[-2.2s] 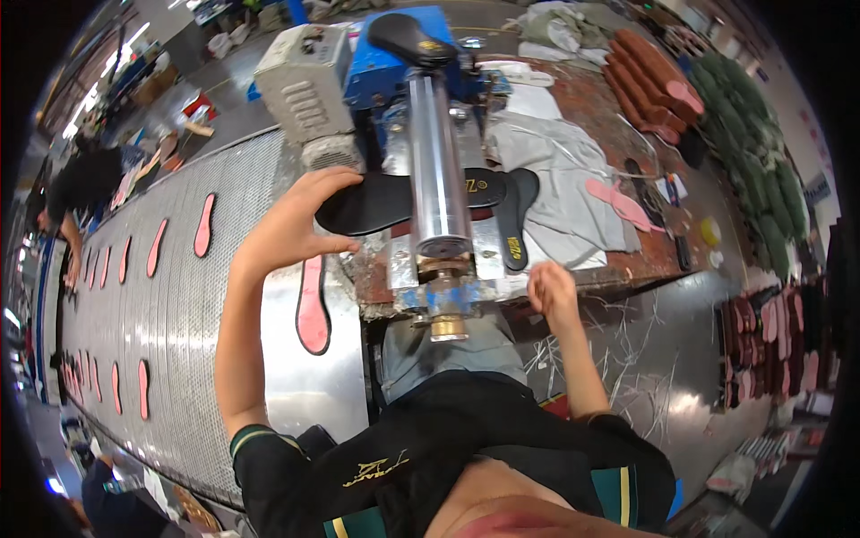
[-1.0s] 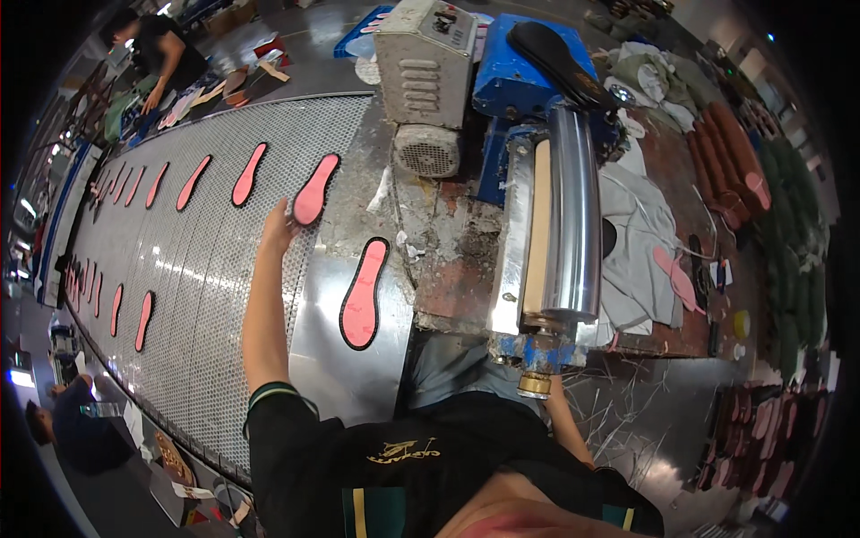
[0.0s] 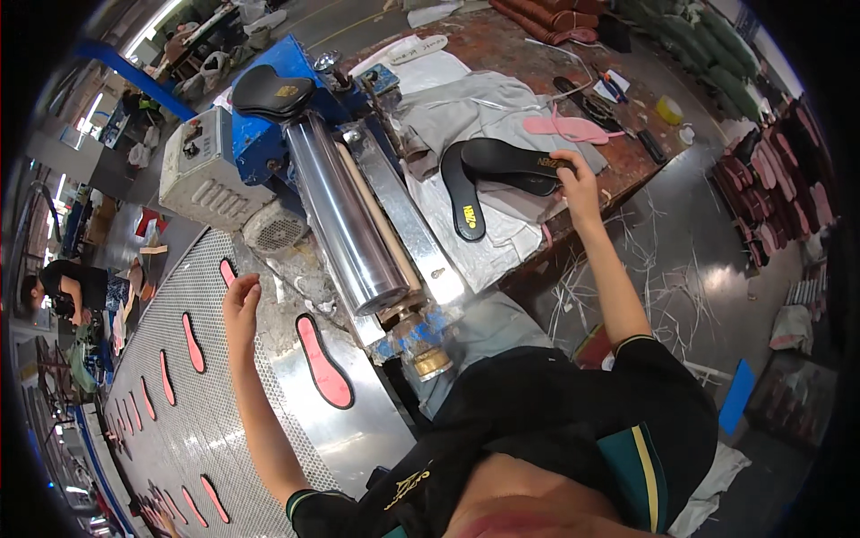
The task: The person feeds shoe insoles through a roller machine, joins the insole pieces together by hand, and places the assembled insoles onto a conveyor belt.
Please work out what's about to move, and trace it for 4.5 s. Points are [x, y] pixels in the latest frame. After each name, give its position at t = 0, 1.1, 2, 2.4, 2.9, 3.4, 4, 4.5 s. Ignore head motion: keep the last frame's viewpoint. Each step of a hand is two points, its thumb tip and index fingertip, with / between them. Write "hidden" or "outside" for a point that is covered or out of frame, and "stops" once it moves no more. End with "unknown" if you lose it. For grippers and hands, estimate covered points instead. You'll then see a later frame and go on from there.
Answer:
black insole with pink underside: [511, 164] [352, 203] [262, 385] [277, 380] stops
black insole with pink underside: [461, 191] [461, 191] [494, 173] [493, 167] [485, 164] [500, 168] [502, 164] [502, 148]
left hand: [257, 288]/[258, 278] [320, 283]/[290, 216] [260, 412]/[281, 391] [272, 404]/[298, 393] [342, 389]/[320, 398] [362, 386]/[327, 393] [351, 388]/[326, 395] [349, 392]/[326, 397]
right hand: [558, 172]/[552, 159] [506, 125]/[475, 124] [495, 190]/[492, 169] [495, 190]/[492, 168] [494, 189]/[489, 168] [498, 192]/[497, 168] [502, 184]/[519, 157] [506, 185]/[510, 182]

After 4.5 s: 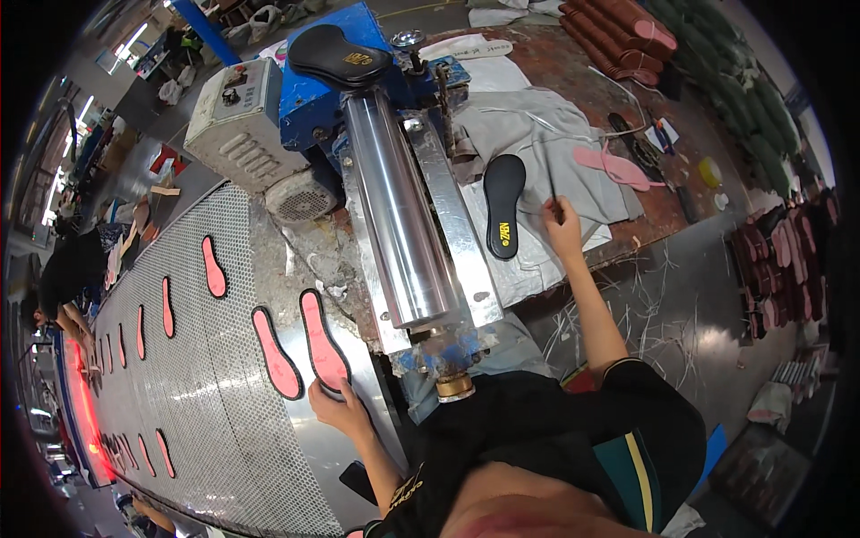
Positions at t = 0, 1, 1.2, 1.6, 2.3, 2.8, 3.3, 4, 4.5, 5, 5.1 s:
black insole with pink underside: [548, 172] [401, 193] [350, 222] [250, 299] [236, 324] [253, 237] [230, 246] stops
left hand: [341, 381]/[317, 382] [340, 281]/[331, 189] [304, 291]/[298, 213] [254, 341]/[238, 295] [219, 349]/[225, 346] [239, 251]/[245, 255] [274, 263]/[273, 274] [269, 267]/[269, 278] [266, 267]/[264, 275] [261, 267]/[254, 274] [258, 269]/[249, 276]
right hand: [543, 209]/[547, 207] [530, 175]/[538, 134] [542, 229]/[550, 204] [541, 231]/[545, 210] [544, 231]/[549, 212] [548, 232]/[553, 215] [546, 229]/[551, 212] [547, 231]/[553, 217] stops

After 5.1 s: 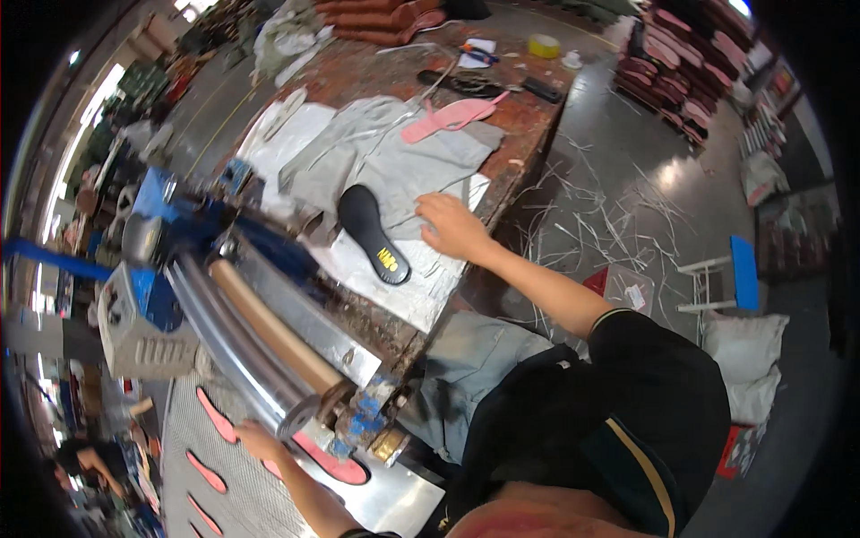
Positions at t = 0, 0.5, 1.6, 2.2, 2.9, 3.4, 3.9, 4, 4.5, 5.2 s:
black insole with pink underside: [372, 234] [370, 234] [395, 212] [407, 201] [432, 200] [424, 204] [430, 204] [435, 198] [417, 181] [411, 212]
left hand: [244, 420]/[243, 430] [245, 419]/[246, 429] [250, 413]/[250, 422] [249, 408]/[249, 419] [249, 407]/[248, 417] [253, 406]/[251, 417] [254, 409]/[252, 420] [253, 403]/[253, 413] [249, 410]/[248, 419] [253, 420]/[245, 426]
right hand: [427, 228]/[425, 212] [399, 256]/[394, 225] [431, 209]/[428, 194] [429, 206]/[428, 191] [429, 203]/[427, 187] [429, 204]/[427, 190] [430, 206]/[429, 191] [439, 200]/[438, 184] [472, 168]/[462, 165] [451, 172]/[440, 174]

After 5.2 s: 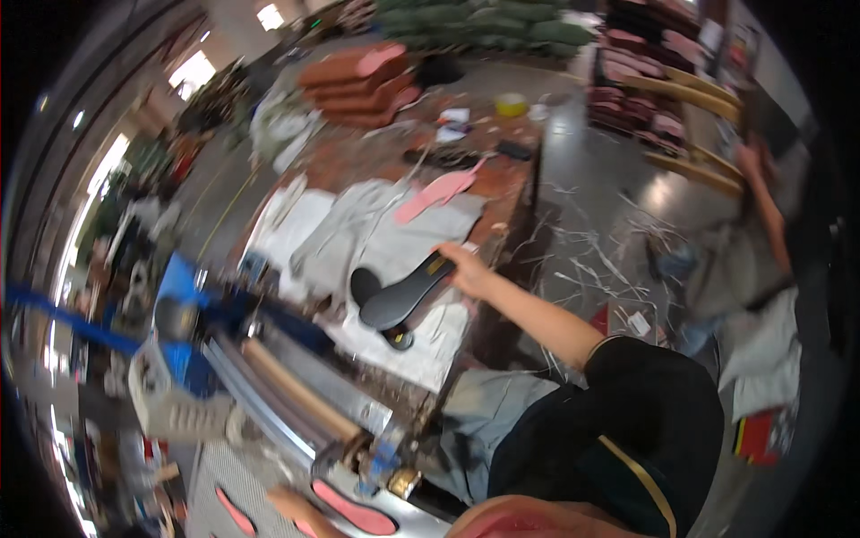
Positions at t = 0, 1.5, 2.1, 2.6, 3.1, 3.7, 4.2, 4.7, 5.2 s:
black insole with pink underside: [407, 289] [449, 295] [353, 287] [260, 400] [240, 508] outside [225, 500] stops
black insole with pink underside: [175, 319] [175, 319] [175, 319] [175, 319] [175, 319] [175, 319] [175, 319] [176, 325] [171, 299]
left hand: [280, 490]/[273, 496] [278, 475]/[281, 485] [244, 466]/[243, 460] [310, 462]/[254, 414] [298, 505]/[254, 473] outside [253, 521]/[263, 522] [346, 479]/[364, 482] [369, 470]/[387, 474]
right hand: [437, 247]/[428, 250] [459, 245]/[452, 251] [385, 204]/[369, 215] [358, 266]/[346, 284] [427, 292]/[430, 304] [433, 306]/[438, 315] [430, 306]/[434, 311] [181, 336]/[166, 292] [178, 303]/[178, 279]

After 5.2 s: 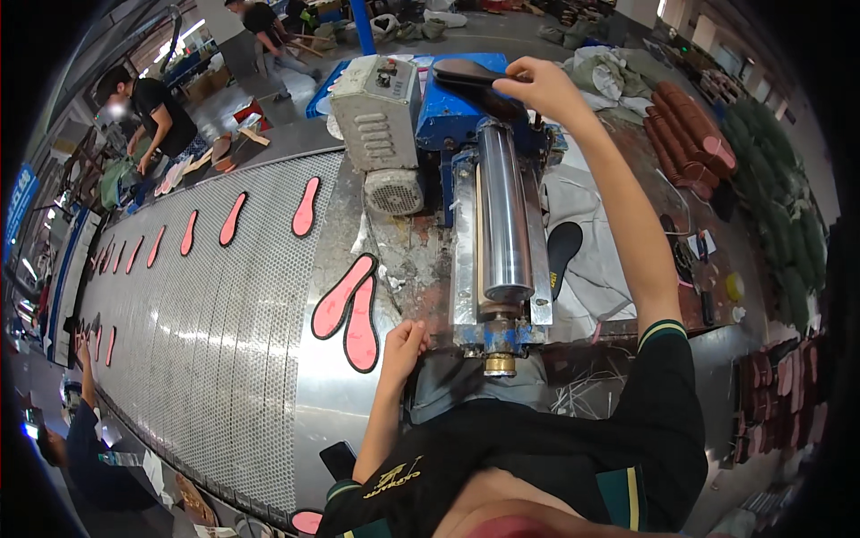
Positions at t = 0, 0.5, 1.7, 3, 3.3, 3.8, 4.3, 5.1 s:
black insole with pink underside: [480, 74] [609, 213] [366, 258] [304, 403] [308, 394] stops
black insole with pink underside: [562, 257] [562, 257] [562, 257] [562, 257] [561, 252] [610, 225] [507, 210] [279, 313]
left hand: [420, 321]/[424, 338] [404, 314]/[408, 307] [349, 312]/[348, 275] [304, 423]/[315, 428] [313, 400]/[312, 398] [377, 318]/[379, 299] [442, 258]/[452, 191] [249, 323]/[272, 330]
right hand: [499, 86]/[509, 76] [665, 224]/[658, 211] [572, 276]/[571, 294] [564, 276]/[563, 282] [548, 291]/[567, 259] [655, 237]/[648, 234] [598, 254]/[581, 259] [565, 297]/[563, 305]

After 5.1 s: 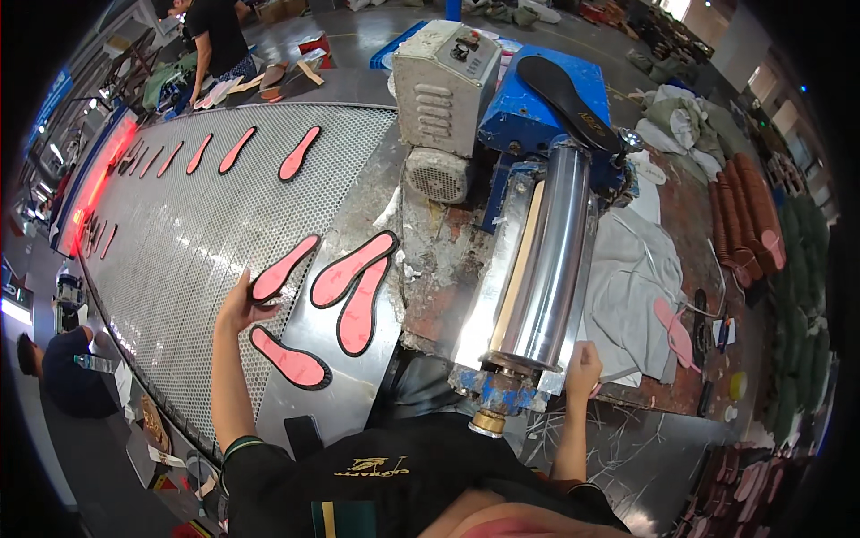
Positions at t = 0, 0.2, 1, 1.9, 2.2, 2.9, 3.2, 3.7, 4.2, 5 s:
black insole with pink underside: [284, 268] [276, 277] [337, 165] stops
black insole with pink underside: [568, 102] [568, 102] [568, 102] [563, 96] [553, 69] [601, 289] [541, 258] [413, 250] [354, 324] [267, 451]
left hand: [251, 268]/[273, 279] [237, 284]/[254, 292] [368, 256]/[371, 277] [442, 388]/[433, 398] [449, 405]/[443, 406] [429, 294]/[456, 235] [451, 288]/[501, 216] [378, 299]/[401, 233] [327, 341]/[346, 322] [253, 449]/[265, 451]
right hand: [579, 343]/[574, 350] [577, 345]/[574, 350] [576, 348]/[574, 351] [560, 124]/[578, 98] [574, 87]/[589, 72] [628, 326]/[635, 289] [604, 314]/[609, 306] [568, 326]/[569, 332] [580, 332]/[580, 323] [580, 336]/[580, 334]

